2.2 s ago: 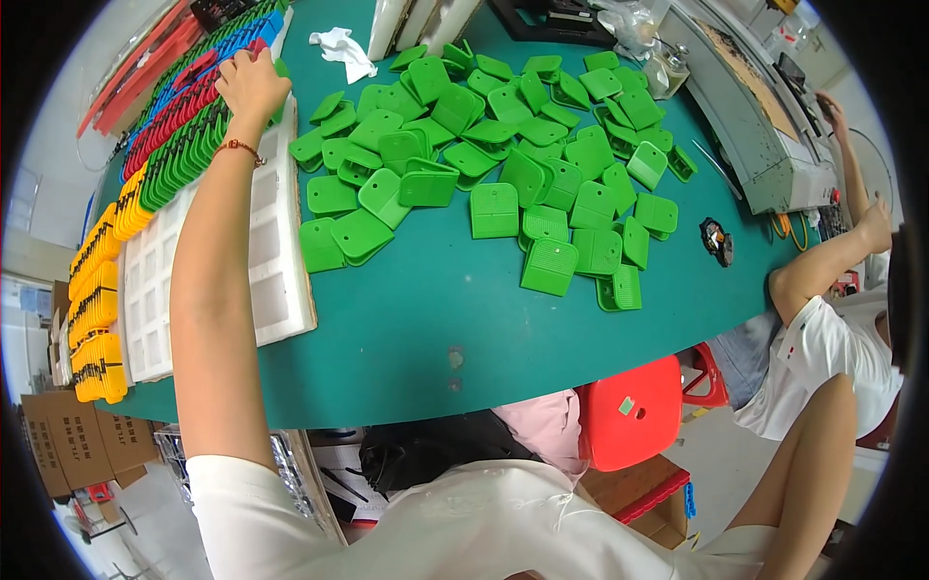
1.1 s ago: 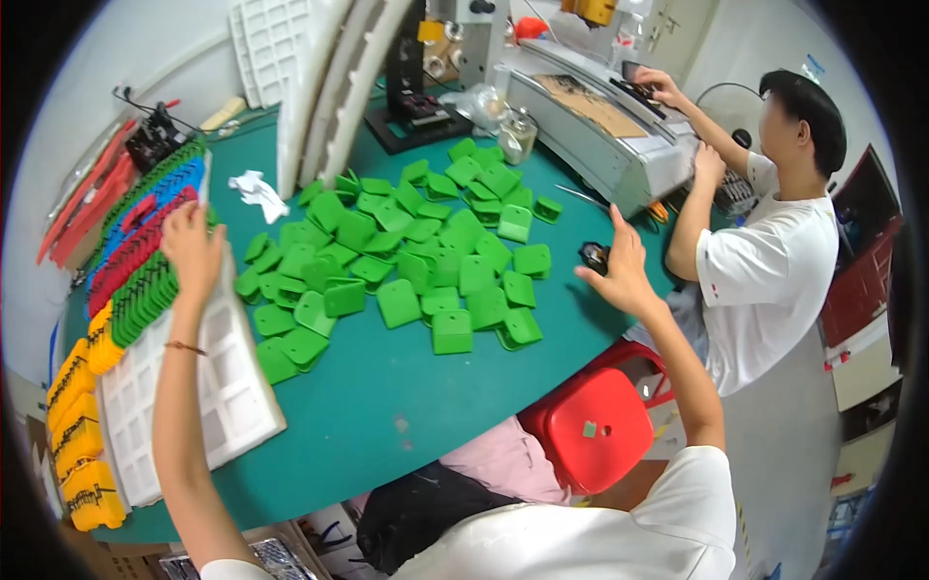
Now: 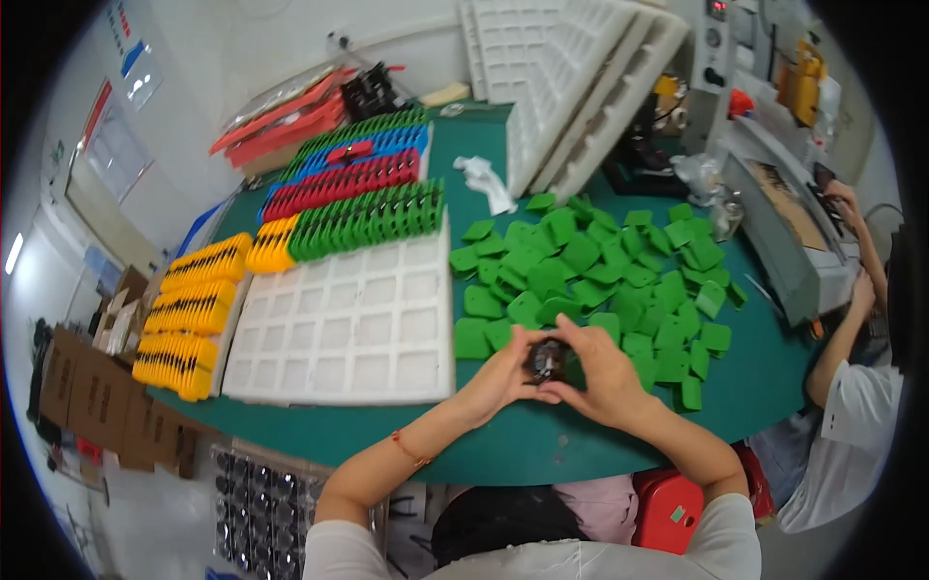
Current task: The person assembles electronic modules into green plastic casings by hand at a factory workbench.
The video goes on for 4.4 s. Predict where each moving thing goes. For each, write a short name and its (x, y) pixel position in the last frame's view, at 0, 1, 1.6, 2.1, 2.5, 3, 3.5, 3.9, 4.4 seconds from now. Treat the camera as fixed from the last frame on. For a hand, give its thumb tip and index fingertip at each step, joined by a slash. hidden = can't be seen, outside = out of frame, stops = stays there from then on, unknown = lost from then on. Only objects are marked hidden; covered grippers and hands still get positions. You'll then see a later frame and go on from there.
round black electronic module: (547, 360) (546, 362) (549, 367) (548, 371) (548, 373) (548, 373) (548, 375) (547, 368) (550, 392)
left hand: (518, 325)/(552, 337) (526, 353)/(545, 334) (538, 369)/(548, 333) (541, 373)/(549, 336) (539, 373)/(549, 336) (541, 376)/(548, 335) (541, 381)/(547, 336) (546, 386)/(539, 353) (552, 397)/(544, 377)
right hand: (551, 385)/(563, 316) (561, 390)/(560, 350) (563, 393)/(559, 357) (564, 396)/(558, 359) (562, 394)/(556, 359) (560, 397)/(556, 362) (558, 398)/(554, 363) (556, 403)/(562, 354) (558, 399)/(557, 377)

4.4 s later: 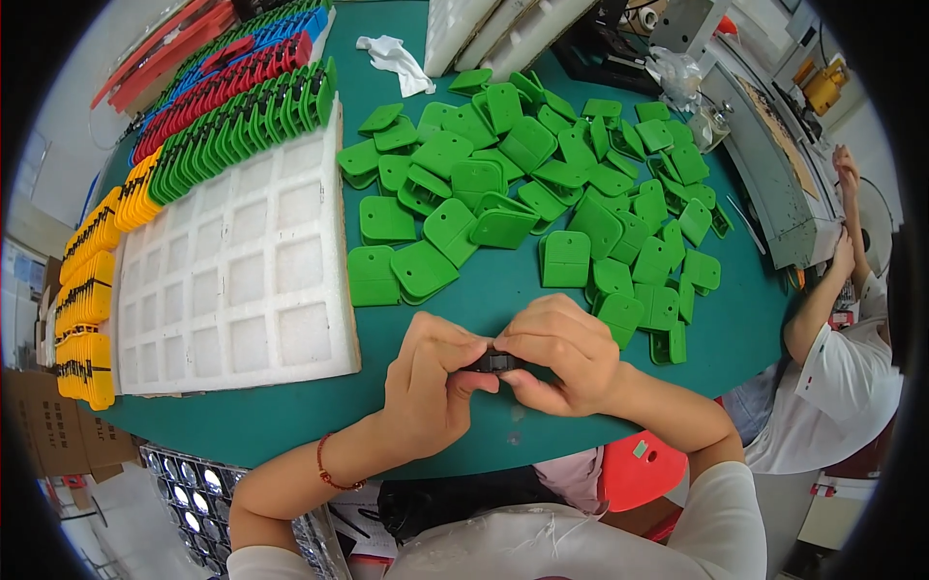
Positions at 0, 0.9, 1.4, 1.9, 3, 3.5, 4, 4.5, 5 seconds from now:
round black electronic module: (493, 361) (497, 375) (499, 368) (496, 367) (491, 348) (496, 347) (470, 316) (474, 321) (480, 317)
green plastic clip casing: (565, 258) (565, 258) (565, 258) (565, 258) (565, 258) (565, 258) (557, 234) (518, 317) (463, 364)
green plastic clip casing: (502, 228) (502, 228) (502, 228) (502, 228) (502, 228) (502, 228) (502, 228) (502, 228) (522, 224)
left hand: (496, 365)/(483, 343) (482, 367)/(480, 357) (500, 376)/(482, 357) (508, 380)/(480, 365) (494, 360)/(487, 332) (495, 364)/(480, 344) (467, 337)/(459, 304) (468, 336)/(458, 304) (481, 322)/(471, 283)
right hand: (505, 370)/(504, 342) (499, 390)/(513, 366) (502, 382)/(510, 356) (508, 376)/(511, 351) (505, 365)/(502, 328) (517, 358)/(510, 322) (576, 263)/(583, 239) (554, 320)/(581, 313) (522, 257)/(510, 224)

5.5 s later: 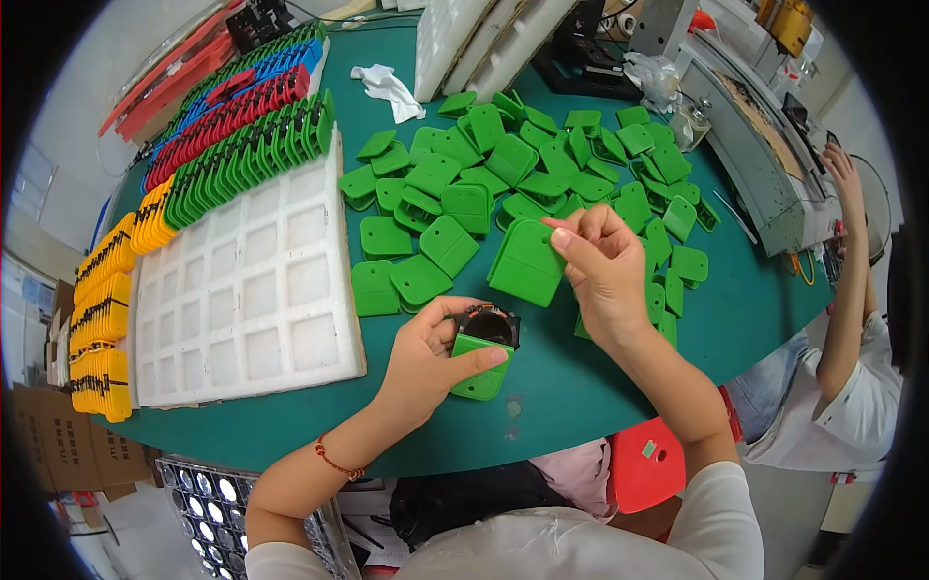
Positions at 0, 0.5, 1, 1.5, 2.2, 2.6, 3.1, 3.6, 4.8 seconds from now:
round black electronic module: (488, 328) (487, 335) (187, 226) (144, 284) (149, 257) stops
round black electronic module: hidden (730, 279) (730, 279) (730, 279) (730, 279) (730, 279) (730, 279) (671, 256) (481, 314)
green plastic clip casing: (478, 368) (479, 365) (172, 245) (148, 302) (145, 270) (144, 256) stops
green plastic clip casing: (528, 262) (496, 297) (211, 202) (143, 267) (162, 256) (163, 250) (160, 251) stops
left hand: (501, 356)/(487, 310) (501, 349)/(485, 304) (198, 239)/(181, 216) (144, 276)/(132, 283) (149, 270)/(146, 251) (161, 263)/(142, 262) (198, 264)/(170, 233) (505, 348)/(527, 341) (456, 304)/(477, 259)
right hand: (553, 239)/(588, 241) (519, 275)/(557, 277) (533, 315)/(530, 256) (527, 310)/(523, 262) (527, 309)/(519, 274) (529, 315)/(517, 277) (701, 313)/(752, 260) (654, 286)/(710, 200) (512, 340)/(499, 297)

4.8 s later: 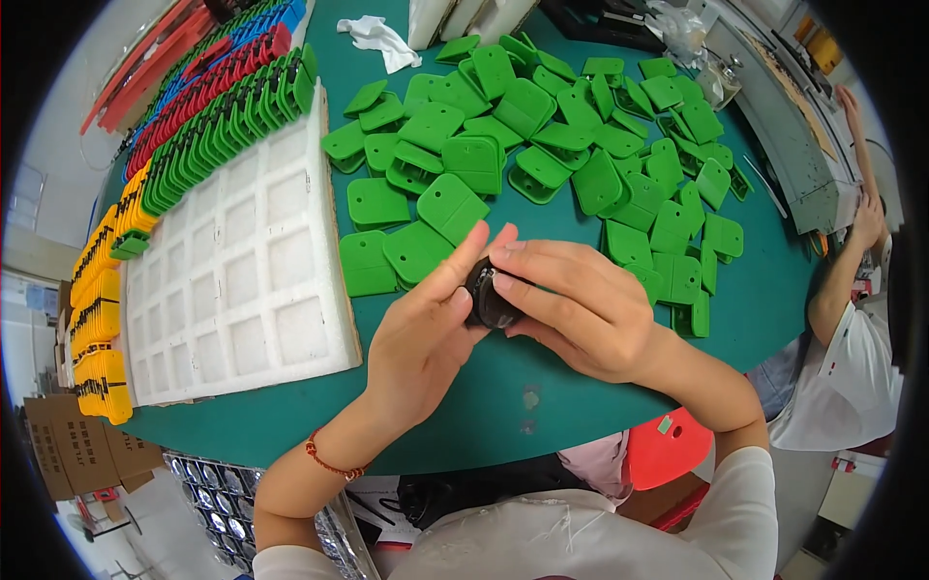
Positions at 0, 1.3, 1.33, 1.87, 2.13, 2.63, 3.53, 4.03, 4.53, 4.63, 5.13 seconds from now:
round black electronic module: (492, 294) (499, 304) (499, 303) (498, 304) (493, 295) (510, 338) (512, 342) (501, 302) (508, 325) (509, 325) (482, 287)
left hand: (461, 286)/(486, 226) (488, 316)/(497, 240) (488, 316)/(498, 240) (499, 322)/(496, 236) (491, 315)/(487, 281) (489, 336)/(501, 318) (486, 338)/(504, 322) (497, 318)/(487, 279) (494, 328)/(483, 297) (496, 331)/(486, 298) (488, 307)/(468, 264)
right hand: (529, 324)/(514, 276) (525, 325)/(512, 282) (525, 324)/(512, 283) (521, 325)/(508, 281) (515, 327)/(514, 260) (523, 341)/(522, 316) (515, 353)/(528, 325) (518, 327)/(520, 273) (525, 335)/(525, 304) (526, 338)/(529, 310) (606, 190)/(636, 182)

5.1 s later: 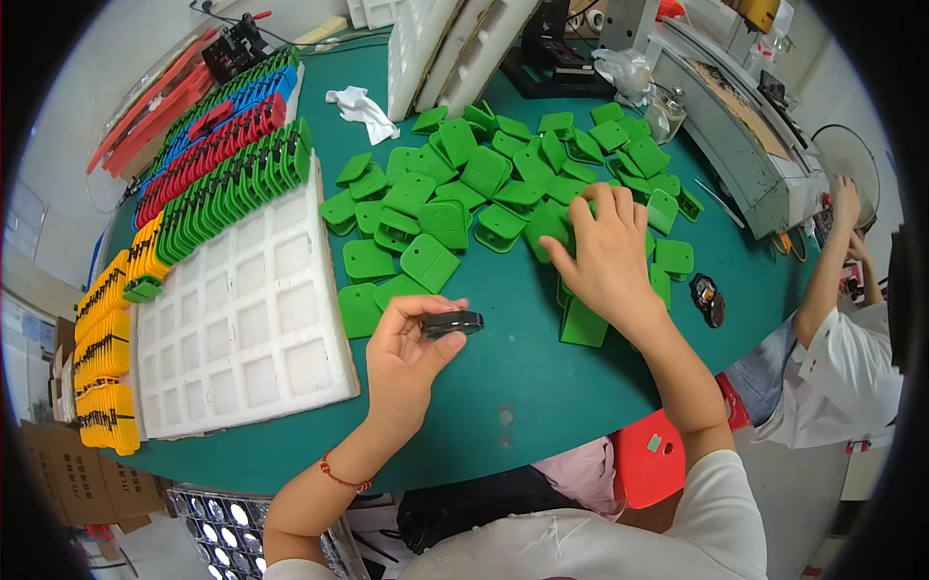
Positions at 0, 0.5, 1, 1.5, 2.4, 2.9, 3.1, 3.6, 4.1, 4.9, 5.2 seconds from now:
round black electronic module: (451, 322) (444, 310) (449, 312) (488, 379) outside (137, 306) (159, 268) (167, 259) (177, 258) stops
round black electronic module: (707, 299) (707, 299) (707, 299) (707, 299) (707, 299) (707, 299) (707, 299) (707, 299) (707, 299) (448, 337) (449, 316)
green plastic clip casing: (549, 229) (503, 291) (492, 312) (473, 406) (347, 560) hidden hidden hidden (166, 268) stops
green plastic clip casing: (585, 323) (585, 323) (585, 323) (561, 303) (378, 570) (165, 292) (182, 261) (185, 253) stops
left hand: (460, 339)/(442, 306) (451, 324)/(428, 294) (447, 322)/(428, 291) (490, 373)/(483, 325) (355, 534)/(320, 497) (180, 298)/(169, 280) (189, 272)/(179, 256) (187, 267)/(147, 254) (201, 281)/(155, 263) (405, 300)/(446, 285) (398, 296)/(442, 276)
right hand: (556, 234)/(581, 223) (532, 279)/(512, 252) (533, 323)/(533, 270) (567, 310)/(571, 272) (643, 510)/(633, 422) (693, 447)/(684, 411) (669, 426)/(668, 391) (655, 395)/(654, 368) (692, 330)/(748, 293) (467, 383)/(444, 295) (485, 343)/(455, 281)

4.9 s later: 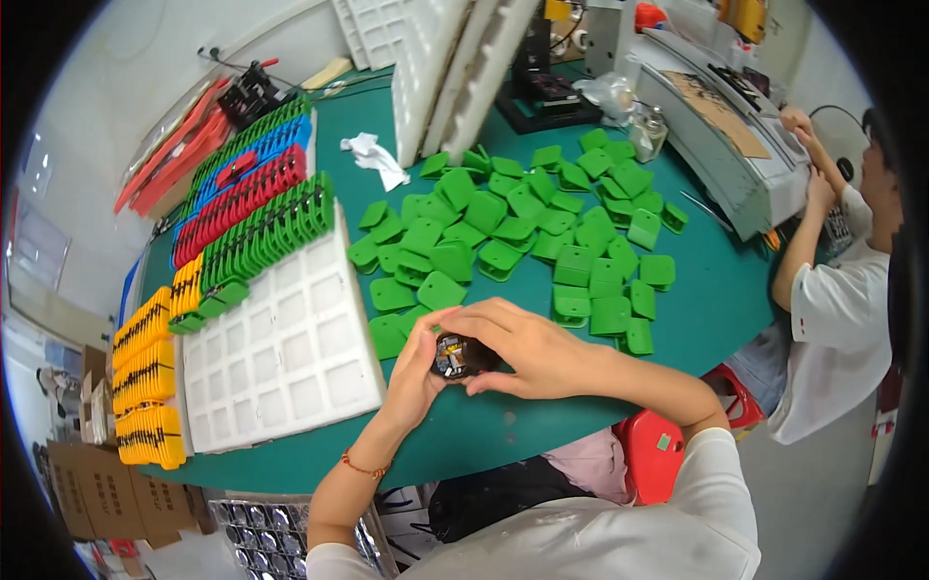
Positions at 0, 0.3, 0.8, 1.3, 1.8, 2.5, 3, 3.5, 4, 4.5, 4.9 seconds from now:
round black electronic module: (460, 355) (460, 336) (478, 346) (482, 353) (481, 356) (483, 360) (483, 360) (483, 359) (482, 368) (487, 381) (487, 375)
left hand: (421, 328)/(454, 312) (415, 325)/(450, 305) (446, 346)/(459, 304) (454, 356)/(460, 311) (456, 360)/(460, 312) (461, 364)/(462, 313) (464, 367)/(459, 310) (467, 369)/(455, 309) (472, 368)/(460, 346) (475, 375)/(462, 360) (474, 374)/(462, 357)
right hand: (474, 391)/(450, 323) (488, 359)/(460, 311) (488, 362)/(467, 321) (486, 363)/(467, 330) (486, 364)/(466, 336) (487, 366)/(468, 341) (487, 364)/(468, 344) (488, 362)/(466, 340) (481, 363)/(473, 337) (486, 372)/(477, 355) (486, 368)/(477, 351)

